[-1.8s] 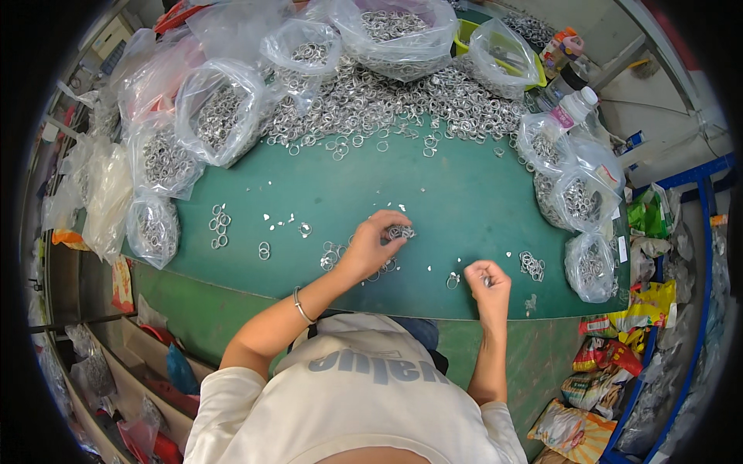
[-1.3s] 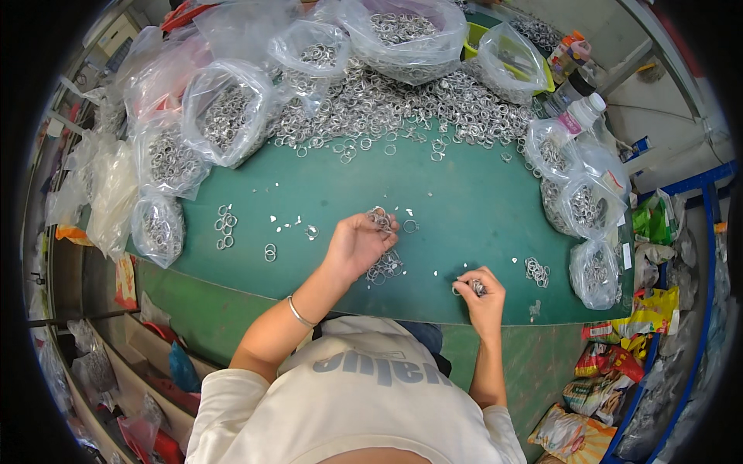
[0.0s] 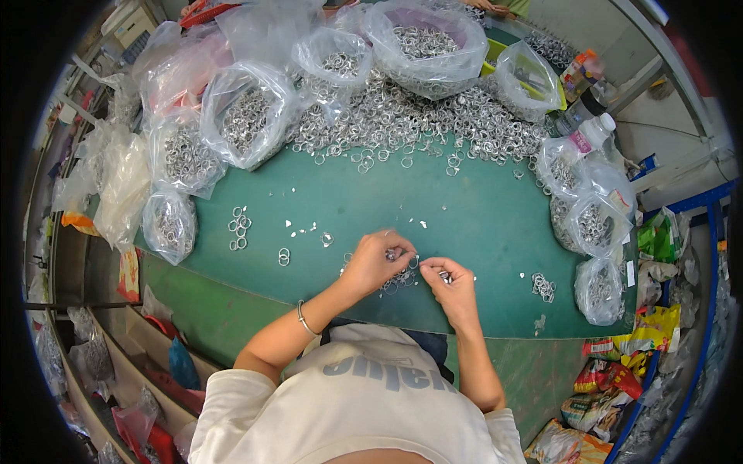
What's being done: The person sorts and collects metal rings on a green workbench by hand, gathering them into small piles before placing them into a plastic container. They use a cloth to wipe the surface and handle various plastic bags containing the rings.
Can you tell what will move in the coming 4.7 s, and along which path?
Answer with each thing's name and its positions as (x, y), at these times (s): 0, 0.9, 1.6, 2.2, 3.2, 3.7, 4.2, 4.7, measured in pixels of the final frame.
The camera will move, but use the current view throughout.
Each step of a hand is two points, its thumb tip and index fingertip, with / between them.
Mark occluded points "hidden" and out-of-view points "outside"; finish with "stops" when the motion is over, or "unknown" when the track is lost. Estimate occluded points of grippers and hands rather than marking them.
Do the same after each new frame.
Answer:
large handful of metal rings: (394, 253) (367, 248) hidden hidden (368, 345) (372, 342) (381, 341) (380, 327)
small handful of metal rings: (445, 276) (585, 267) (485, 75) hidden hidden hidden hidden hidden
left hand: (409, 256)/(410, 251) (389, 243)/(397, 242) (382, 249)/(389, 245) (376, 317)/(396, 328) (384, 321)/(392, 338) (375, 345)/(384, 340) (395, 328)/(408, 332) (390, 303)/(402, 316)
right hand: (423, 268)/(422, 266) (574, 249)/(577, 243) (466, 60)/(465, 58) (361, 352)/(354, 338) (383, 330)/(380, 319) (434, 281)/(433, 276) (392, 324)/(387, 318) (422, 305)/(415, 289)

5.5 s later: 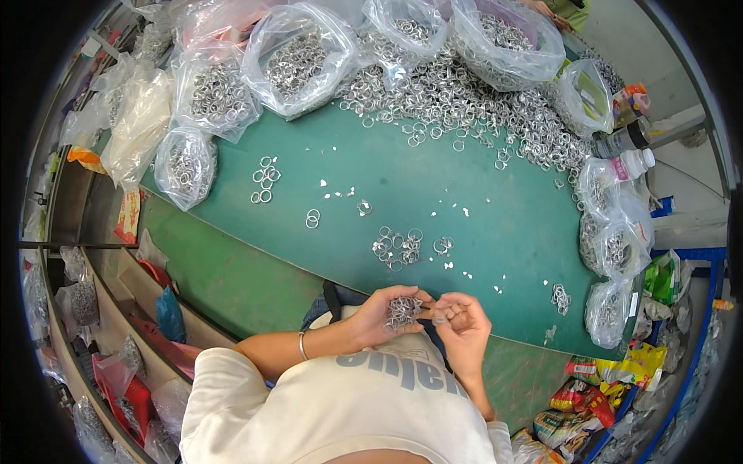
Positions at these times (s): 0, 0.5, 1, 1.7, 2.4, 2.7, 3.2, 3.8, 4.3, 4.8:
large handful of metal rings: (403, 311) (399, 323) (401, 323) (400, 312) (395, 334) (390, 326) (393, 333) (393, 331) (393, 332) (392, 321)
left hand: (413, 284)/(425, 297) (417, 301)/(425, 316) (417, 297)/(430, 314) (404, 276)/(431, 294) (416, 307)/(422, 332) (406, 291)/(418, 322) (413, 306)/(422, 326) (412, 303)/(428, 319) (413, 306)/(424, 322) (403, 289)/(423, 309)
right hand: (433, 317)/(440, 300) (445, 247)/(451, 238) (435, 258)/(441, 235) (420, 306)/(418, 290) (409, 266)/(416, 260) (404, 313)/(406, 294) (404, 255)/(408, 240) (403, 254)/(407, 240) (389, 240)/(388, 225) (400, 277)/(398, 257)

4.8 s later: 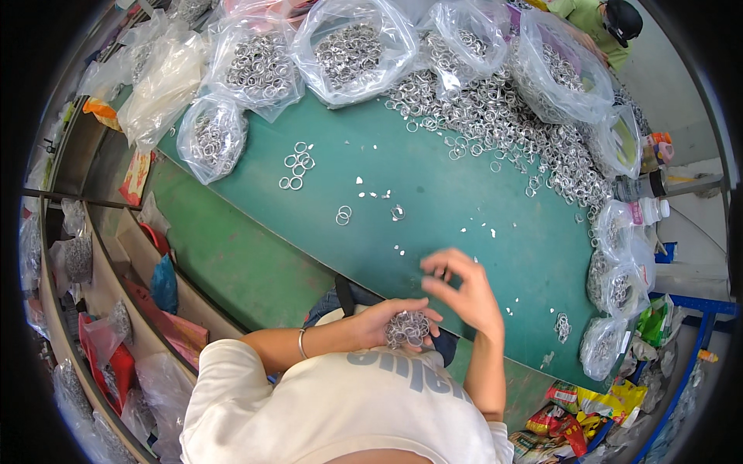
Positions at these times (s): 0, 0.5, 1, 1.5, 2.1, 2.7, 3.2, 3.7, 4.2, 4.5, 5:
large handful of metal rings: (407, 328) (405, 332) (409, 318) (425, 299) (473, 263) (464, 247) (452, 237) (449, 236) (446, 246) (411, 284) (366, 279)
left hand: (423, 299)/(439, 320) (426, 310)/(435, 322) (419, 289)/(437, 303) (434, 265)/(454, 281) (466, 232)/(490, 230) (452, 217)/(474, 210) (440, 208)/(461, 200) (436, 209)/(456, 198) (437, 216)/(457, 211) (413, 255)/(434, 259) (361, 250)/(384, 254)
right hand: (426, 287)/(427, 267) (407, 221)/(411, 207) (430, 298)/(423, 277) (485, 291)/(461, 270) (516, 271)/(501, 240) (505, 263)/(496, 244) (512, 265)/(506, 243) (465, 261)/(471, 256) (501, 257)/(493, 257) (461, 239)/(457, 241) (263, 125)/(266, 129)

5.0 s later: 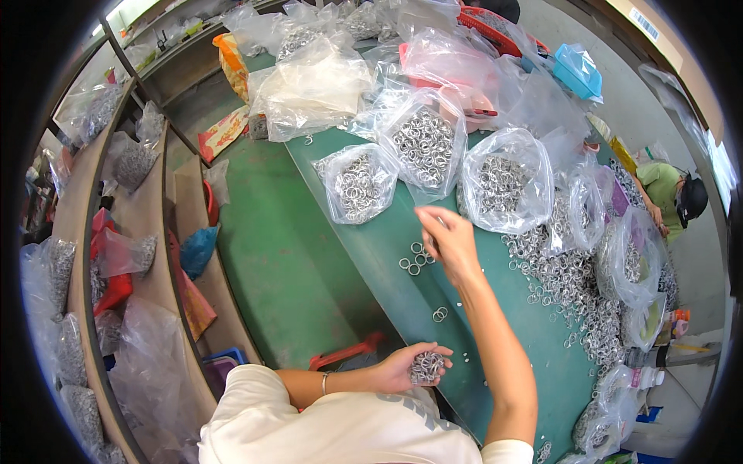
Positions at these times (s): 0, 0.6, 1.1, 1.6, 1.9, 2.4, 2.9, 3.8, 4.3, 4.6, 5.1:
large handful of metal rings: (426, 367) (483, 337) (511, 360) (515, 361) (517, 360) (524, 364) (521, 360) (573, 299) (625, 235) (622, 226) (622, 222)
left hand: (434, 343)/(449, 353) (471, 312)/(494, 303) (496, 321)/(514, 316) (504, 322)/(520, 317) (507, 326)/(524, 321) (524, 349)/(533, 347) (525, 347)/(533, 353) (585, 281)/(589, 281) (633, 219)/(636, 220) (627, 209)/(632, 213) (628, 205)/(632, 207)
right hand: (420, 213)/(415, 214) (518, 345)/(508, 326) (533, 367)/(533, 348) (539, 373)/(540, 350) (543, 374)/(544, 348) (526, 361)/(541, 348) (525, 358)/(541, 341) (536, 385)/(542, 376) (526, 390)/(531, 383) (520, 386)/(522, 380) (518, 384)/(520, 379)

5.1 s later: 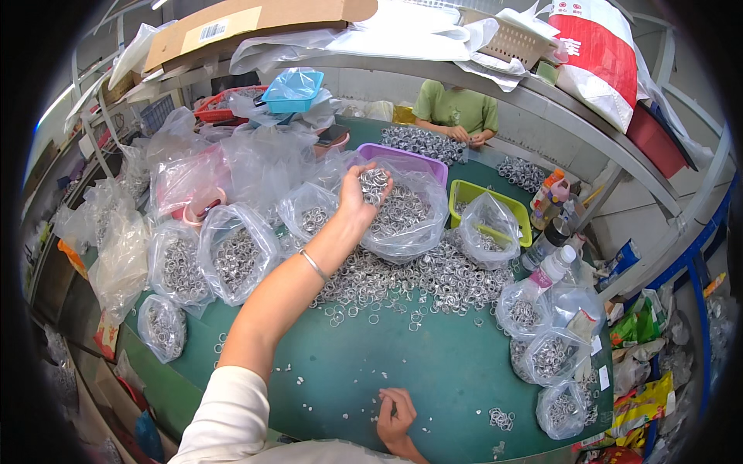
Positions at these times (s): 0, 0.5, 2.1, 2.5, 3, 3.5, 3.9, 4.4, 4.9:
small cluster of metal rings: (502, 419) (502, 419) (474, 434) outside (525, 425) hidden hidden hidden hidden
left hand: (364, 166)/(373, 163) (371, 165)/(376, 158) (447, 449)/(457, 462) (446, 453)/(457, 460) (543, 406)/(545, 418) (523, 412)/(529, 401) (325, 390)/(329, 373) (280, 387)/(266, 369) (304, 383)/(302, 361)
right hand: (387, 395)/(383, 391) (371, 390)/(369, 383) (458, 443)/(464, 433) outside (496, 458)/(510, 451) (476, 462)/(488, 456) (452, 444)/(456, 437) (456, 413)/(484, 398) (392, 411)/(401, 381)

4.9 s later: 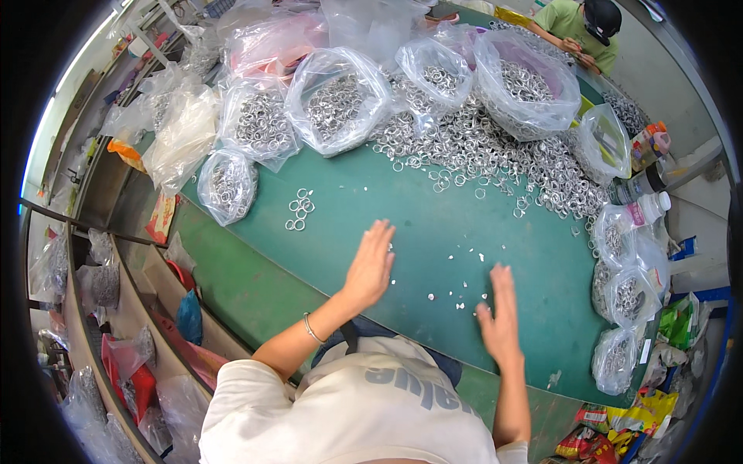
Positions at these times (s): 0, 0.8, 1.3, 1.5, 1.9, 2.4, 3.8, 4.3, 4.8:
pair of metal rings: hidden (375, 251) (318, 181) (322, 175) (437, 66) hidden hidden hidden hidden
off-white work glove: (647, 324) (647, 324) (647, 324) (647, 324) (647, 324) (647, 324) (669, 258) (634, 243) (668, 277)
clear plastic container: (657, 230) (657, 230) (657, 230) (657, 230) (657, 230) (657, 230) (657, 230) (657, 230) (683, 230)
left hand: (389, 254)/(392, 229) (376, 255)/(380, 247) (316, 181)/(322, 177) (322, 174)/(329, 170) (425, 70)/(433, 58) (450, 181)/(465, 172) (356, 259)/(340, 234) (356, 259)/(339, 234) (347, 260)/(340, 238)
right hand: (478, 304)/(496, 271) (472, 293)/(477, 268) (477, 309)/(484, 292) (477, 309)/(484, 293) (474, 312)/(481, 296) (535, 353)/(541, 345) (685, 262)/(674, 261) (642, 229)/(635, 231) (683, 264)/(676, 266)

